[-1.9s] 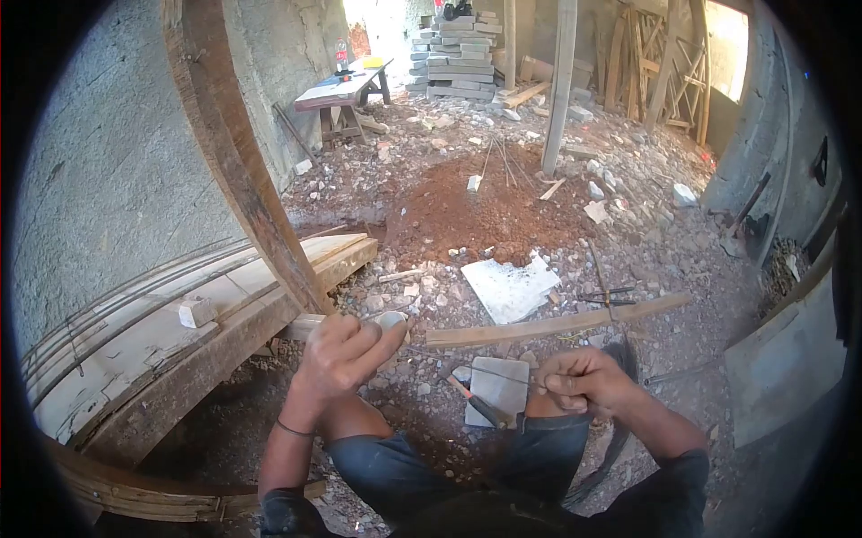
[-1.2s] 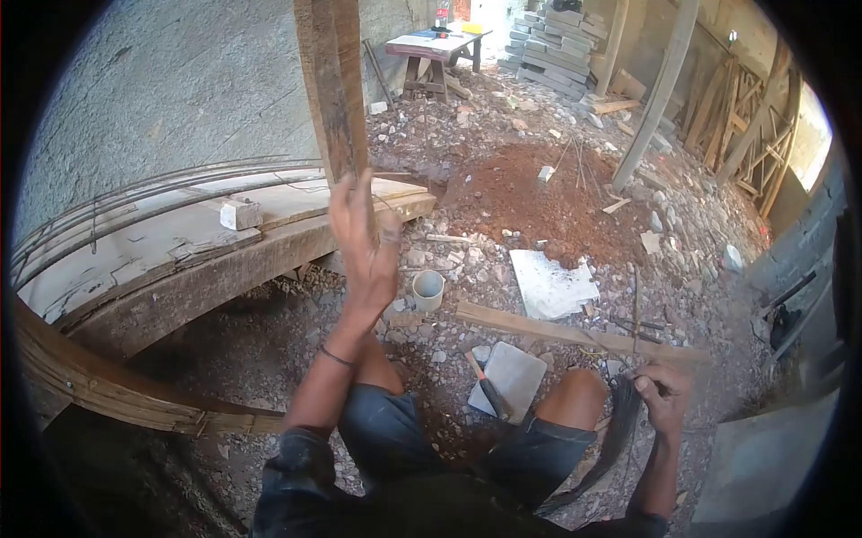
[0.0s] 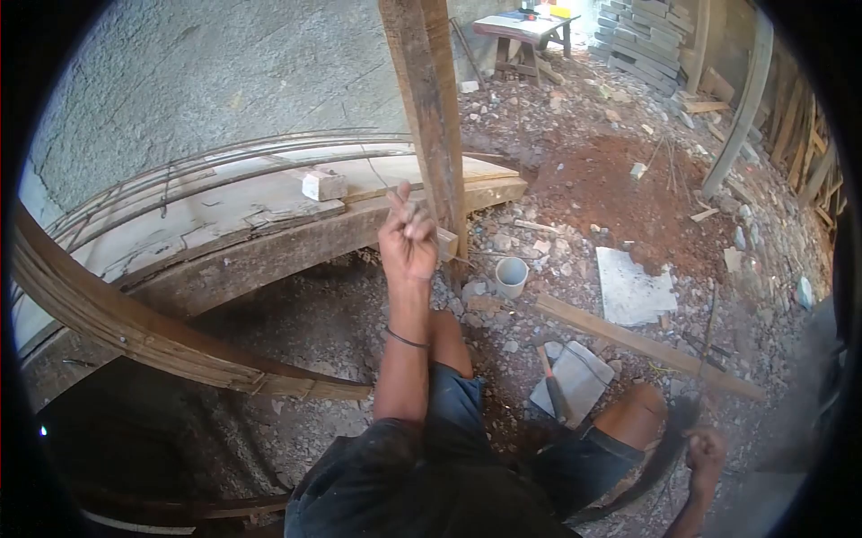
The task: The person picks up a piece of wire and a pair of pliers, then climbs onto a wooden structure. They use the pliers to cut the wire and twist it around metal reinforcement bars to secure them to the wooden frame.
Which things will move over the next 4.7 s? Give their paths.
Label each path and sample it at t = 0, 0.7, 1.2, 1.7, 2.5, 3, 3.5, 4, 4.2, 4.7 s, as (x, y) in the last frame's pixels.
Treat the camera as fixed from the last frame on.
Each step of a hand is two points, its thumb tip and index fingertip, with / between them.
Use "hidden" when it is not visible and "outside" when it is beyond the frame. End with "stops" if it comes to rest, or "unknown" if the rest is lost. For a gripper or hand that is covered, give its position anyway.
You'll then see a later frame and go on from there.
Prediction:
pliers with black and orange handles: (704, 351) (704, 351) (704, 351) (704, 351) (711, 341) (800, 218) hidden outside (270, 41) (317, 41)
piece of thin tie wire: (397, 199) (638, 402) (646, 394) (552, 388) (540, 344) (631, 253) hidden outside (194, 57) (245, 82)
left hand: (397, 202)/(403, 180) (624, 417)/(620, 434) (608, 417)/(602, 430) (564, 369)/(564, 360) (544, 342)/(540, 338) (630, 255)/(636, 268) unknown
right hand: (692, 437)/(687, 440) (679, 373)/(676, 360) (681, 370)/(675, 369) (702, 352)/(706, 351) (693, 354)/(695, 352) (791, 270)/(790, 268) unknown

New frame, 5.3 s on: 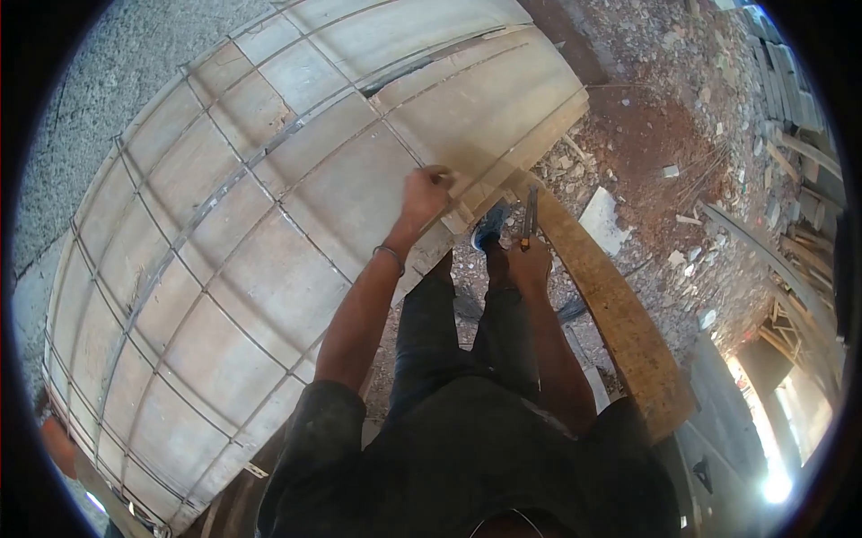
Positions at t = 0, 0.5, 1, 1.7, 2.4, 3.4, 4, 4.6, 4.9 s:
pliers with black and orange handles: (529, 223) (502, 204) (499, 190) (478, 188) (468, 189) (472, 180) (485, 201) (475, 237) (479, 243)
piece of thin tie wire: (446, 179) (428, 180) (449, 201) (461, 209) (454, 208) (461, 226) (455, 221) stops
left hand: (454, 184)/(451, 179) (419, 186)/(424, 175) (435, 202)/(437, 197) (456, 213)/(456, 208) (457, 206)/(452, 218) (468, 228)/(474, 237) (460, 222)/(459, 222) (462, 225)/(461, 213) (467, 216)/(475, 224)
right hand: (514, 241)/(517, 238) (496, 221)/(495, 214) (494, 210)/(496, 207) (467, 215)/(466, 212) (460, 207)/(467, 210) (463, 198)/(472, 203) (486, 231)/(487, 221) (483, 262)/(487, 254) (485, 266)/(491, 251)

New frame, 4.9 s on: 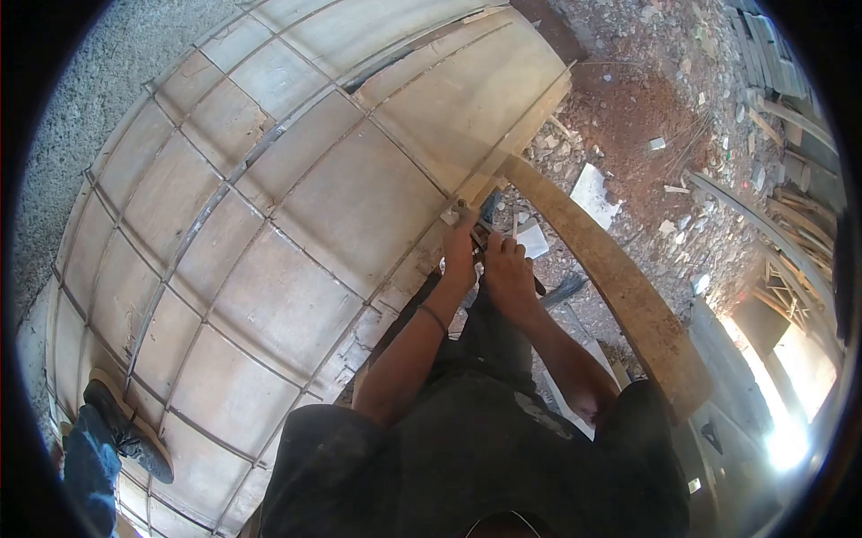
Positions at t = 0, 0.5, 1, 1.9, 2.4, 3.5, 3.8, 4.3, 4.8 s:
left hand: (469, 212)/(478, 219) (480, 210)/(478, 225) (484, 206)/(493, 218) (481, 216)/(490, 229) (486, 225)/(479, 239) (494, 215)/(499, 229) (489, 223)/(481, 240) (482, 219)/(492, 226) (490, 220)/(483, 234)
right hand: (493, 261)/(498, 246) (477, 289)/(480, 264) (494, 289)/(499, 279) (481, 300)/(492, 289) (482, 301)/(475, 295) (507, 283)/(520, 269) (491, 292)/(483, 295) (498, 289)/(509, 280) (494, 291)/(488, 291)

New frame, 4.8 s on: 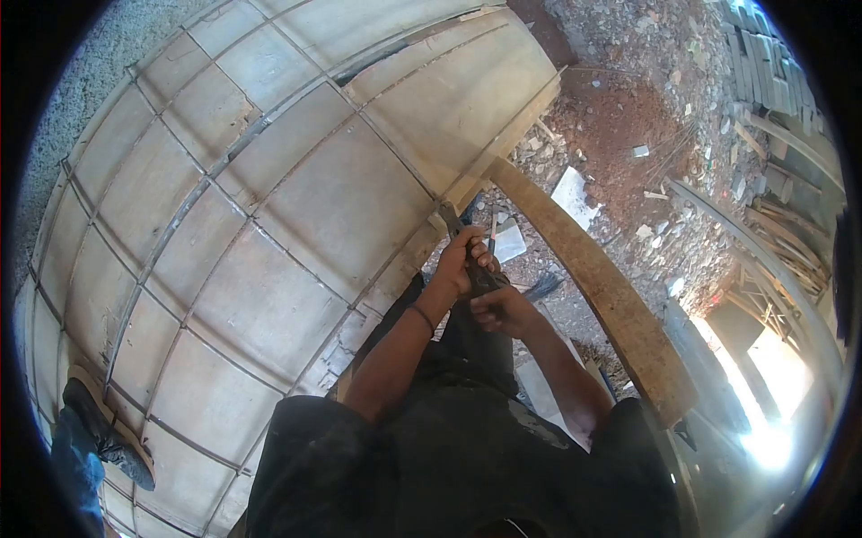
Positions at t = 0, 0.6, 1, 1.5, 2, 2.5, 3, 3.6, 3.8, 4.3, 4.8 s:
pliers with black and orange handles: (470, 253) (475, 256) (477, 250) (470, 256) (492, 265) (392, 172) (267, 156) (277, 171) (292, 135) (320, 123) (324, 116)
piece of thin tie wire: hidden hidden hidden hidden hidden (431, 238) (434, 118) (390, 118) (384, 111) (385, 112) (379, 98)
left hand: (480, 225)/(473, 240) (480, 225)/(473, 241) (480, 220)/(480, 234) (468, 231)/(473, 239) (492, 234)/(497, 237) (406, 163)/(393, 161) (266, 176)/(275, 162) (290, 118)/(291, 128) (309, 101)/(303, 109) (341, 95)/(337, 97) (353, 95)/(348, 98)
right hand: (482, 297)/(475, 297) (486, 303)/(494, 283) (482, 299)/(493, 279) (471, 305)/(493, 270) (484, 313)/(505, 276) (430, 271)/(426, 248) (447, 166)/(441, 157) (416, 123)/(407, 122) (414, 116)/(407, 116) (418, 119)/(412, 115) (394, 102)/(391, 113)

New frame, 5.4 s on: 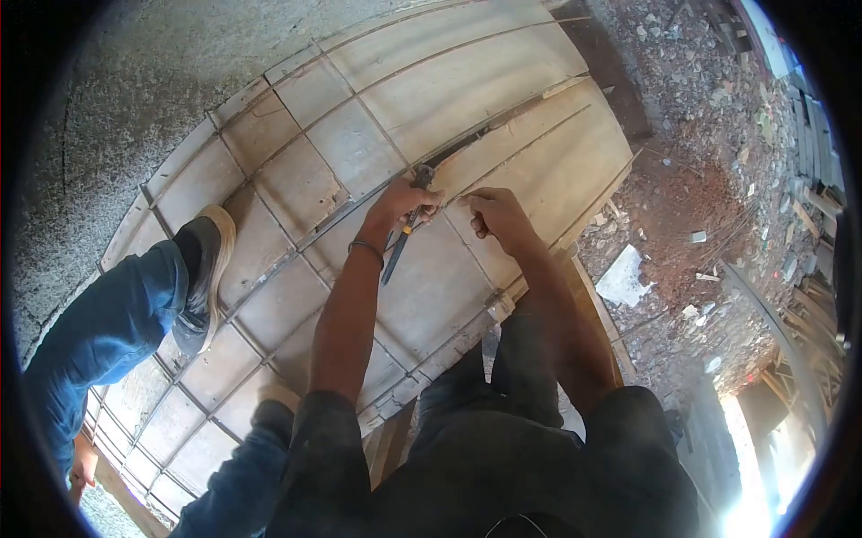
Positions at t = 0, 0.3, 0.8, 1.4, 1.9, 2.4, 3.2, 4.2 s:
pliers with black and orange handles: (407, 225) (403, 224) (397, 223) (400, 224) (404, 226) (407, 227) (401, 249) (466, 255)
piece of thin tie wire: (455, 199) (447, 199) (432, 208) (430, 254) (432, 249) (437, 235) (451, 232) (439, 209)
left hand: (445, 200)/(438, 205) (435, 203)/(430, 196) (428, 201)/(426, 188) (433, 205)/(430, 188) (431, 210)/(425, 199) (430, 214)/(423, 212) (402, 201)/(405, 198) (470, 228)/(466, 238)
right hand: (468, 199)/(459, 203) (455, 192)/(450, 197) (426, 239)/(425, 218) (436, 206)/(434, 221) (444, 210)/(442, 217) (441, 207)/(443, 219) (454, 228)/(462, 230) (486, 283)/(464, 264)

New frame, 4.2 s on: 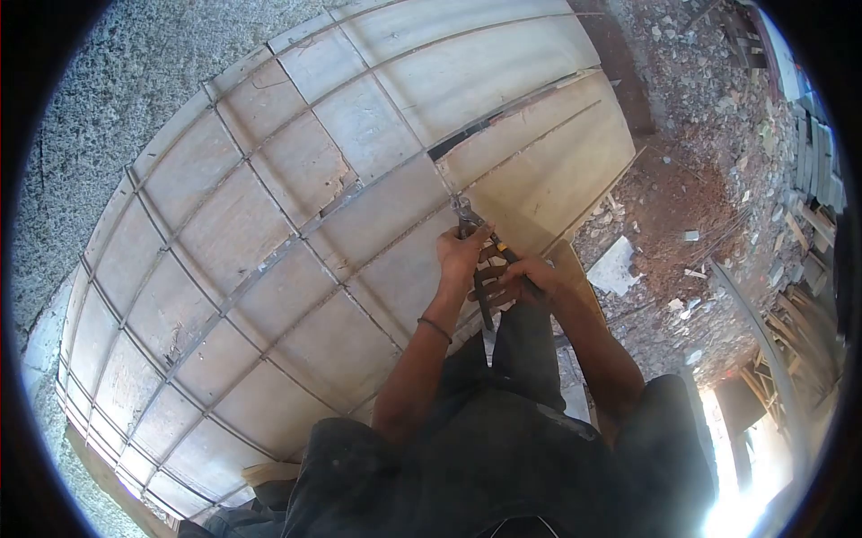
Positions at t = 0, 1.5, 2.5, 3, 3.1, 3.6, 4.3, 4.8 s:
pliers with black and orange handles: (485, 250) (487, 256) (496, 244) (494, 245) (496, 240) (493, 251) (493, 252) (502, 238)
left hand: (490, 223)/(484, 232) (492, 218)/(487, 235) (491, 212)/(501, 222) (488, 210)/(490, 229) (493, 202)/(498, 220) (488, 209)/(487, 226) (496, 217)/(495, 233) (495, 205)/(501, 223)
right hand: (505, 280)/(482, 259) (504, 268)/(522, 262) (515, 289)/(530, 261) (504, 287)/(510, 278) (515, 282)/(523, 266) (504, 285)/(506, 285) (503, 281)/(502, 278) (525, 277)/(542, 244)

